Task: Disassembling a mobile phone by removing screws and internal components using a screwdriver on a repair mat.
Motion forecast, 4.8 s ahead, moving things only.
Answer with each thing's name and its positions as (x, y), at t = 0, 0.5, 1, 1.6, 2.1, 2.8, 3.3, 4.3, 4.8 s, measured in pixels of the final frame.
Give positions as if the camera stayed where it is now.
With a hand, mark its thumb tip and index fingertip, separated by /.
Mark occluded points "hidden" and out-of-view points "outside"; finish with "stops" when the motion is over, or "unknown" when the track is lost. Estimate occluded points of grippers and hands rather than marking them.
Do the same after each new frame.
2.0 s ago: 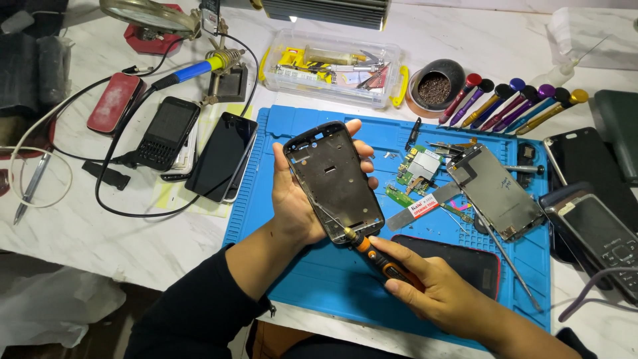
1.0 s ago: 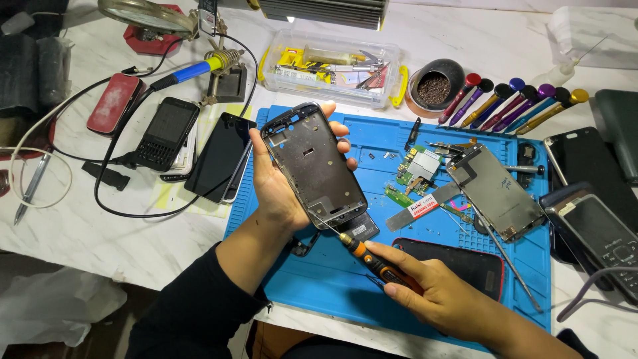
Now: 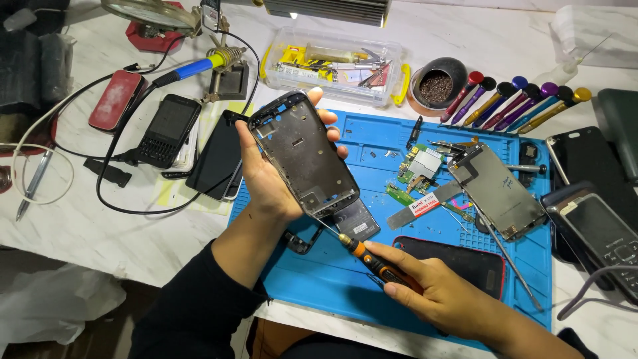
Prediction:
black phone chassis with metal plate: (303, 154) (320, 166) (335, 182) (346, 191) (334, 180) (346, 193) (350, 198) (345, 192) (328, 175)
orange and black electric screwdriver: (381, 267) (382, 265) (386, 263) (390, 260) (385, 263) (389, 261) (391, 260) (390, 260) (412, 237)
black phone back cover with red rim: (451, 266) (451, 266) (451, 266) (451, 266) (451, 266) (451, 266) (451, 266) (442, 260) (436, 257)
left hand: (236, 122)/(318, 93) (261, 129)/(342, 109) (280, 141)/(365, 127) (294, 151)/(375, 138) (280, 141)/(359, 125) (297, 151)/(378, 140) (303, 154)/(385, 145) (293, 153)/(377, 140) (273, 146)/(337, 122)
right hand: (387, 286)/(362, 246) (388, 285)/(366, 243) (390, 282)/(371, 237) (392, 279)/(373, 235) (388, 282)/(368, 238) (391, 278)/(374, 234) (391, 278)/(375, 232) (393, 276)/(377, 233) (410, 258)/(409, 209)

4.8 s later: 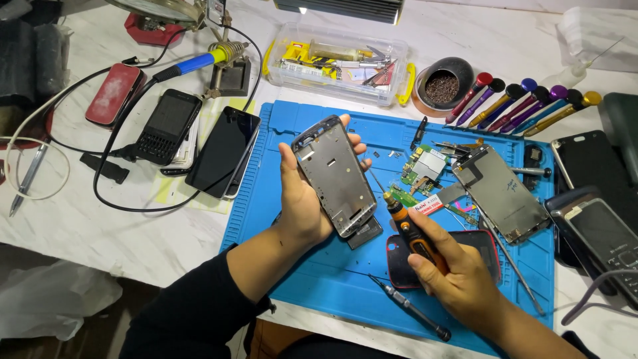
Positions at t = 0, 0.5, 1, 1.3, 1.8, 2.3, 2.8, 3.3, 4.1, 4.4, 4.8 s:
black phone chassis with metal plate: (334, 176) (311, 164) (311, 162) (315, 163) (324, 169) (335, 178) (345, 187) (374, 221) (350, 184) (342, 179) (341, 180)
orange and black electric screwdriver: (417, 239) (408, 239) (408, 239) (408, 239) (410, 239) (412, 237) (416, 234) (431, 221) (449, 218) (457, 230) (445, 232)
left hand: (279, 145)/(344, 121) (244, 145)/(308, 107) (243, 137)/(310, 106) (249, 137)/(317, 110) (261, 139)/(330, 117) (274, 144)/(348, 124) (290, 146)/(364, 136) (324, 162)/(393, 175) (334, 139)/(375, 126) (314, 137)/(365, 128) (318, 146)/(369, 132)
right hand: (415, 260)/(414, 210) (409, 256)/(401, 209) (409, 256)/(402, 208) (409, 255)/(402, 209) (409, 254)/(403, 209) (412, 253)/(406, 208) (417, 252)/(413, 205) (426, 242)/(437, 194) (452, 237)/(448, 194) (464, 251)/(449, 207) (457, 255)/(432, 217)

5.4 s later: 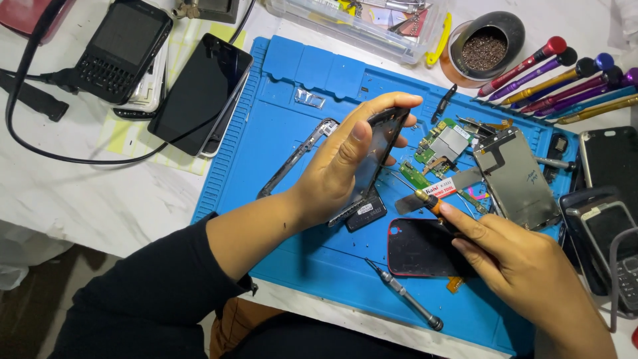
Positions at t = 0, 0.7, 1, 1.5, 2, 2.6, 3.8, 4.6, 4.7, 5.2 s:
black phone chassis with metal plate: (373, 163) (378, 166) (378, 165) (379, 168) stops
orange and black electric screwdriver: (457, 221) (456, 228) (454, 233) (454, 234) (451, 238) (443, 249) (439, 250) (417, 258) stops
left hand: (359, 127)/(414, 106) (363, 133)/(418, 108) (366, 135)/(418, 108) (367, 134)/(420, 110) (369, 135)/(422, 111) (373, 137)/(424, 114) (366, 141)/(424, 114) (368, 142)/(423, 118) (368, 142)/(423, 118) (344, 120)/(417, 112)
right hand: (460, 247)/(445, 205) (462, 256)/(442, 209) (462, 260)/(436, 216) (462, 259)/(437, 214) (461, 263)/(436, 219) (454, 269)/(424, 230) (454, 272)/(423, 234) (429, 281)/(398, 244) stops

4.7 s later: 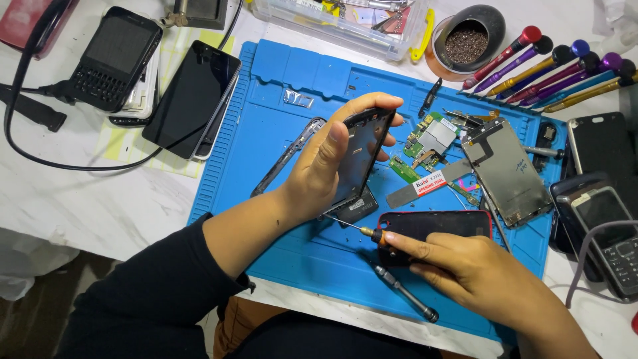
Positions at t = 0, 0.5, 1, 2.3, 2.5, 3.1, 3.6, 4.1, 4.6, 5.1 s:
black phone chassis with metal plate: (359, 162) (356, 160) (355, 161) (356, 162) (353, 159) (353, 159) (352, 158) (350, 157) (362, 169) (342, 148)
orange and black electric screwdriver: (407, 247) (405, 247) (405, 242) (404, 244) (403, 247) (403, 242) (402, 246) (401, 246) (404, 235) (398, 248)
left hand: (336, 130)/(396, 108) (315, 111)/(390, 102) (310, 106)/(387, 100) (313, 101)/(384, 96) (310, 97)/(382, 94) (310, 97)/(382, 91) (309, 95)/(380, 91) (304, 94)/(378, 88) (318, 105)/(393, 103) (312, 100)/(361, 75)
right hand: (419, 270)/(387, 235) (417, 271)/(387, 234) (418, 268)/(389, 229) (419, 273)/(389, 234) (417, 273)/(386, 236) (417, 270)/(388, 231) (416, 272)/(386, 235) (414, 272)/(385, 233) (413, 261)/(392, 219) (410, 275)/(383, 237)

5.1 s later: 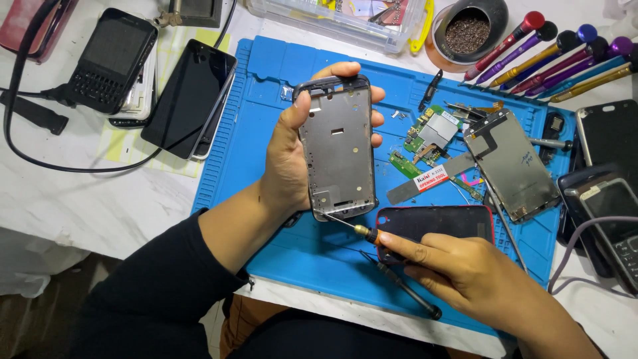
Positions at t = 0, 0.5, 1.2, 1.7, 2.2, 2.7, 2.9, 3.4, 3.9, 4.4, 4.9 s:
black phone chassis with metal plate: (337, 148) (335, 145) (372, 182) (339, 130) (285, 90) (290, 96) (292, 97) (293, 100) (297, 103) (300, 102) (302, 105)
orange and black electric screwdriver: (400, 247) (410, 240) (431, 248) (453, 225) (430, 221) (431, 217) (431, 218) (429, 218) (429, 220) stops
left hand: (304, 100)/(356, 72) (280, 84)/(349, 52) (317, 115)/(381, 92) (274, 105)/(370, 70) (207, 83)/(308, 23) (216, 90)/(330, 38) (222, 92)/(337, 47) (224, 95)/(341, 51) (228, 96)/(344, 53) (235, 88)/(343, 54) (232, 84)/(339, 52)
right hand: (413, 275)/(384, 236) (415, 267)/(407, 212) (434, 264)/(399, 233) (438, 244)/(440, 214) (425, 235)/(422, 204) (427, 232)/(423, 204) (426, 233)/(422, 205) (425, 233)/(419, 206) (423, 235)/(418, 207) (422, 234)/(416, 208) (420, 236)/(410, 206)

